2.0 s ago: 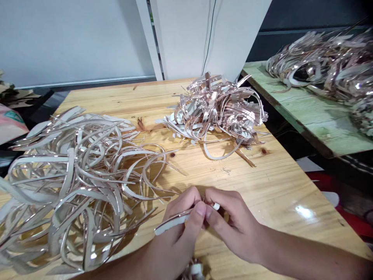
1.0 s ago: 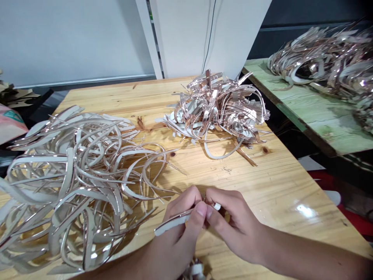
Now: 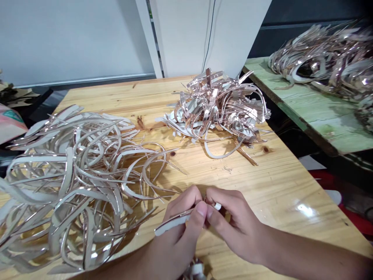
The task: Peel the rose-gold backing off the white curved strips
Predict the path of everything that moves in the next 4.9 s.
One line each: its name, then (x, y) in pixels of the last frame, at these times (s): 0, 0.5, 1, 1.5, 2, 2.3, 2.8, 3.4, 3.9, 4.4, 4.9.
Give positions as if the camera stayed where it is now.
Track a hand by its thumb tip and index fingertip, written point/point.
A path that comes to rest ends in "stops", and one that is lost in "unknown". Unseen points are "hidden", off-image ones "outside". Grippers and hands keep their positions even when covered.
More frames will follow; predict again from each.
right hand: (201, 211)/(223, 222) (200, 211)/(222, 222) (202, 212)/(221, 223) (201, 212)/(221, 222) (202, 212)/(220, 223) (201, 212)/(221, 223) (201, 213)/(219, 223) (201, 213)/(219, 222) (201, 214)/(220, 223) (201, 212)/(217, 222) (206, 203)/(214, 228)

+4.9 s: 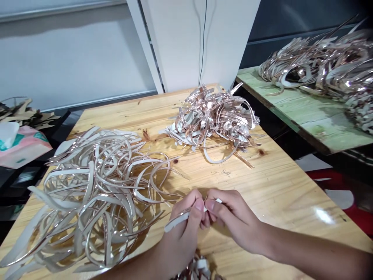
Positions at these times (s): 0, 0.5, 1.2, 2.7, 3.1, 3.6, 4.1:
white curved strip with rose-gold edge: (185, 215) (181, 210) (182, 232) (175, 232) (177, 229) (174, 226) (166, 229)
left hand: (201, 198)/(206, 222) (193, 193)/(200, 216) (206, 205)/(204, 227) (193, 206)/(197, 229) (200, 198)/(200, 223) (190, 191)/(201, 206) unknown
right hand: (205, 202)/(214, 224) (218, 181)/(222, 204) (209, 219)/(221, 233) (204, 205)/(208, 224) (205, 204)/(208, 223) (210, 182)/(219, 199) (214, 188)/(204, 196)

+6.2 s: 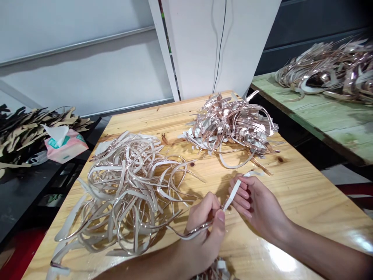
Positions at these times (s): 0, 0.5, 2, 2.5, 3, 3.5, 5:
white curved strip with rose-gold edge: (204, 226) (204, 233) (199, 217) (201, 212) (202, 213) (190, 199) (193, 215)
short curl of rose-gold backing: (239, 182) (245, 174) (236, 187) (232, 186) (227, 190) hidden (253, 234)
left hand: (223, 212)/(218, 225) (228, 222)/(213, 236) (221, 196)/(228, 226) (226, 201)/(224, 226) (227, 202)/(226, 226) (216, 190)/(214, 213) (223, 208)/(223, 221)
right hand: (236, 177)/(247, 191) (241, 171)/(251, 183) (231, 188)/(230, 203) (228, 203)/(229, 209) (230, 213)/(230, 211) unknown

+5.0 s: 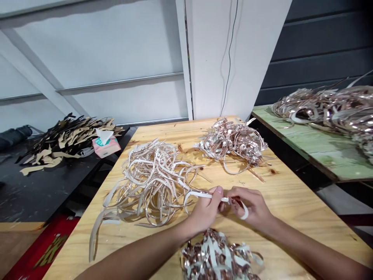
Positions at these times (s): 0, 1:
left hand: (224, 189)/(224, 203) (224, 187)/(218, 198)
right hand: (225, 200)/(227, 202) outside/(226, 254)

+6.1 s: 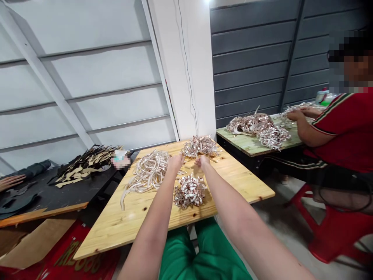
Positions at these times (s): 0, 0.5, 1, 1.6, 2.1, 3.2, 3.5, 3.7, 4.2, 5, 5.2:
small bundle of white and rose-gold strips: hidden hidden hidden (210, 150) hidden (220, 162) stops
white curved strip with rose-gold backing: hidden hidden hidden hidden hidden hidden (218, 159) (201, 163) (184, 161) stops
left hand: (186, 160)/(184, 156) (198, 170)/(198, 171) (206, 167)/(205, 175) (204, 167)/(204, 176) (201, 164)/(203, 173) (202, 164)/(203, 172) (202, 163)/(204, 171) (201, 161)/(204, 171) (183, 155)/(187, 159) (191, 155)/(198, 162) (191, 155)/(197, 161)
right hand: (196, 153)/(197, 154) (213, 150)/(217, 146) (207, 155)/(213, 145) (206, 153)/(211, 148) unknown

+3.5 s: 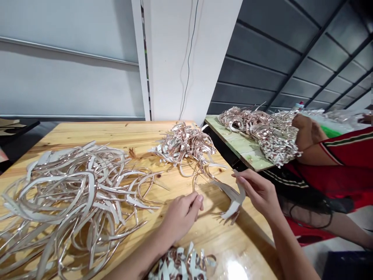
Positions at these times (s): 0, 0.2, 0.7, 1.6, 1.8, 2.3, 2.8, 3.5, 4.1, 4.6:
white curved strip with rose-gold backing: (239, 198) (212, 215) (167, 196) (171, 203) (170, 203) (172, 202) (170, 203) (179, 200) (190, 188) (191, 200)
left hand: (202, 197)/(203, 212) (209, 205)/(208, 220) (167, 182)/(173, 185) (187, 183)/(194, 191) (185, 182)/(193, 190) (185, 184)/(194, 190) (185, 181)/(194, 185) unknown
right hand: (239, 180)/(234, 182) (213, 190)/(204, 188) (180, 206)/(181, 220) (193, 193)/(179, 190) (193, 196)/(177, 191) (194, 195)/(178, 195) (192, 199)/(176, 190) (189, 195)/(193, 206) (194, 203)/(197, 210) (201, 199)/(202, 206)

